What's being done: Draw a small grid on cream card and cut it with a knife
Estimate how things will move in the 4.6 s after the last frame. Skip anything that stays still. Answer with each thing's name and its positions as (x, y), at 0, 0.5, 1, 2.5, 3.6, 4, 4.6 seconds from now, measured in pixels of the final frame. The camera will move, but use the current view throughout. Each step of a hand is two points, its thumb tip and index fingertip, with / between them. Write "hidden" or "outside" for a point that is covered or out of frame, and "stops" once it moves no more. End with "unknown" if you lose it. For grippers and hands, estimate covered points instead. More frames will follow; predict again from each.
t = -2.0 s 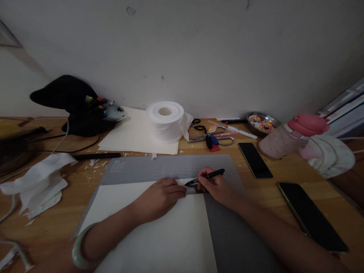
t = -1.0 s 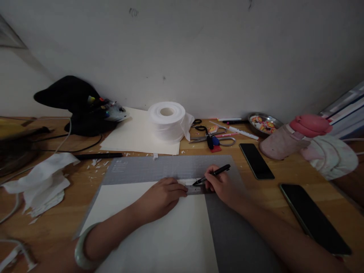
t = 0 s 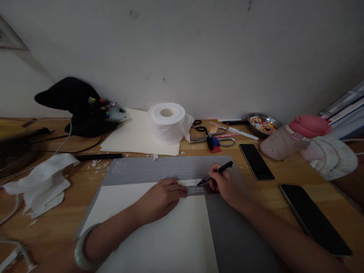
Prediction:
black pen: (216, 174) (219, 169) (219, 172) (216, 173) (207, 181) (207, 182) (213, 180)
right hand: (209, 172)/(212, 177) (215, 167)/(217, 171) (215, 171)/(217, 174) (209, 171)/(212, 176) (200, 182)/(200, 185) (200, 182)/(200, 186) (205, 180)/(208, 184)

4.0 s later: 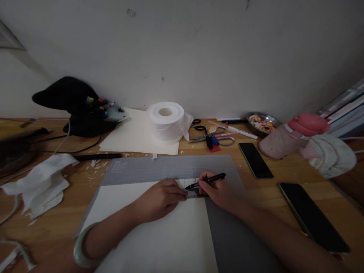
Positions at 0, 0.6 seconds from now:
right hand: (199, 181)/(200, 185) (204, 179)/(207, 183)

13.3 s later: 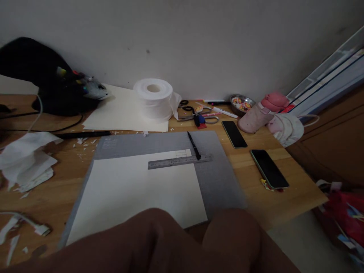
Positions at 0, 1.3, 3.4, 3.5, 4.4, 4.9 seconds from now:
black pen: (194, 145) (194, 145) (194, 144) (196, 143) (211, 147) (208, 147)
steel ruler: (180, 161) (180, 161) (180, 161) (180, 161) (183, 164) (182, 168)

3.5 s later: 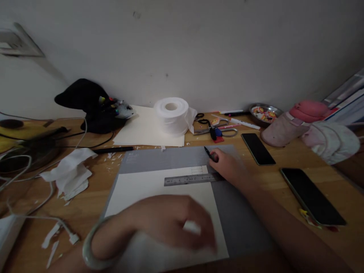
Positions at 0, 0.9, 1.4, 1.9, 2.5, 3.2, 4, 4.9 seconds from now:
black pen: (212, 158) (229, 163) (226, 164) (220, 165) (214, 165) (210, 155) stops
steel ruler: (193, 179) (198, 181) (198, 186) stops
right hand: (210, 160)/(210, 156) (215, 154)/(217, 157) (214, 157)/(215, 159) (211, 161)/(210, 161) (208, 164)/(207, 157) unknown

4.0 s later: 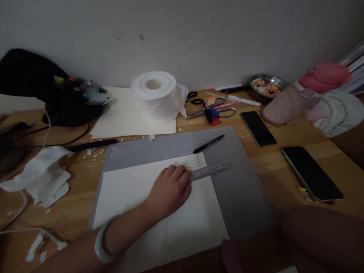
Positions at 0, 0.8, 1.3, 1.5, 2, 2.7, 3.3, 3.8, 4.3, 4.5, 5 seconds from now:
black pen: (209, 144) (209, 144) (209, 144) (208, 144) (225, 151) (226, 140) (220, 141) (220, 143) (216, 143) (212, 139) (210, 137)
left hand: (189, 183)/(190, 177) (188, 182)/(190, 177) (188, 182)/(190, 178) (188, 182)/(190, 178) (189, 182)/(191, 178) (187, 180)/(189, 167) (192, 187)/(193, 165) (191, 183)/(190, 161) stops

